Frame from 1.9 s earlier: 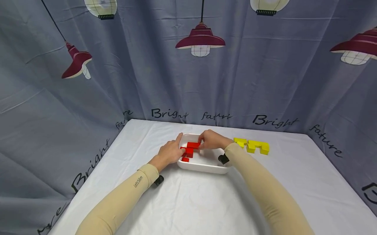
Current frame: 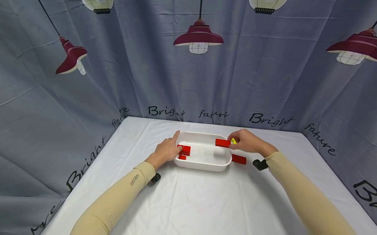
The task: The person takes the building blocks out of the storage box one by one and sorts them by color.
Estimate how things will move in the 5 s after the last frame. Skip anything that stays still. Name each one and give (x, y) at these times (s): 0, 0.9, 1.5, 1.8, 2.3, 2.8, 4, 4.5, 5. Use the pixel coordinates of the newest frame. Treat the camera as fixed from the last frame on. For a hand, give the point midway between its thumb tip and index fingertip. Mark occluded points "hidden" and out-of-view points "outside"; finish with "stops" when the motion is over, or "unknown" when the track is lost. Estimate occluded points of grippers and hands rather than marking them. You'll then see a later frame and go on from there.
long red rectangular block: (223, 143) (236, 148) (246, 153) (250, 156) (254, 160) stops
right hand: (233, 145) (246, 151) (257, 156) (261, 159) (264, 163) (265, 164) (241, 151) (227, 148) (214, 146)

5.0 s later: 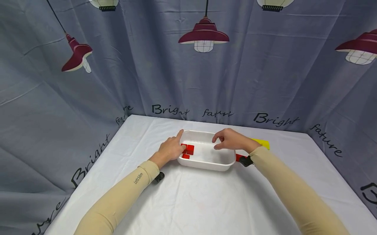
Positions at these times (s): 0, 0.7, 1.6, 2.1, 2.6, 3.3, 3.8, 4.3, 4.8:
red cube block: (190, 149) (190, 149) (190, 150) (191, 150) (198, 147) (214, 149) (226, 150) (240, 155) (245, 161)
right hand: (218, 146) (204, 147) (198, 150) (199, 149) (205, 147) (221, 149) (233, 150) (248, 154) (254, 161)

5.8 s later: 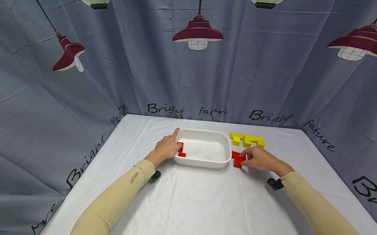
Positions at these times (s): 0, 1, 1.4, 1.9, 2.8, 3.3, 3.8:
right hand: (245, 162) (221, 147) (211, 145) (201, 143) (189, 145) stops

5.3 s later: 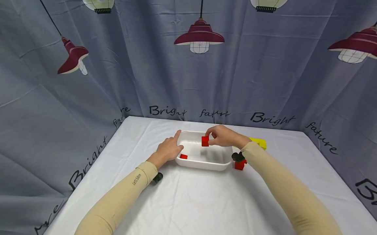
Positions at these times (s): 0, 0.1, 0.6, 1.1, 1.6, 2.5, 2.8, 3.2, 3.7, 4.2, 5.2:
red cube block: (205, 141) (207, 141) (219, 143) (230, 146) (242, 153) (252, 160) (253, 163) (252, 166) stops
right hand: (212, 141) (214, 141) (227, 143) (238, 147) (250, 153) (260, 161) (261, 163) (260, 166) (261, 168) (256, 160) (231, 153)

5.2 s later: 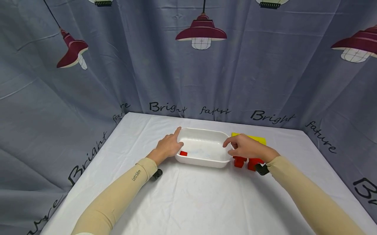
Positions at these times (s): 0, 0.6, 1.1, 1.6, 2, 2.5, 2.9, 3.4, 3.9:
right hand: (231, 151) (218, 147) (208, 146) (199, 146) (194, 149) (190, 153) (189, 155) (191, 155) (196, 152)

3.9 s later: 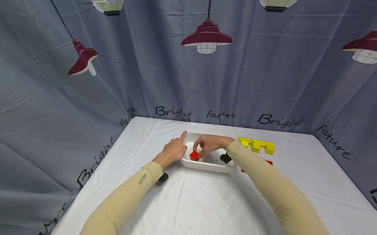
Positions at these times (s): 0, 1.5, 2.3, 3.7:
red cube block: (194, 156) (231, 153) (255, 159) hidden
right hand: (201, 156) (238, 154) (263, 159) unknown

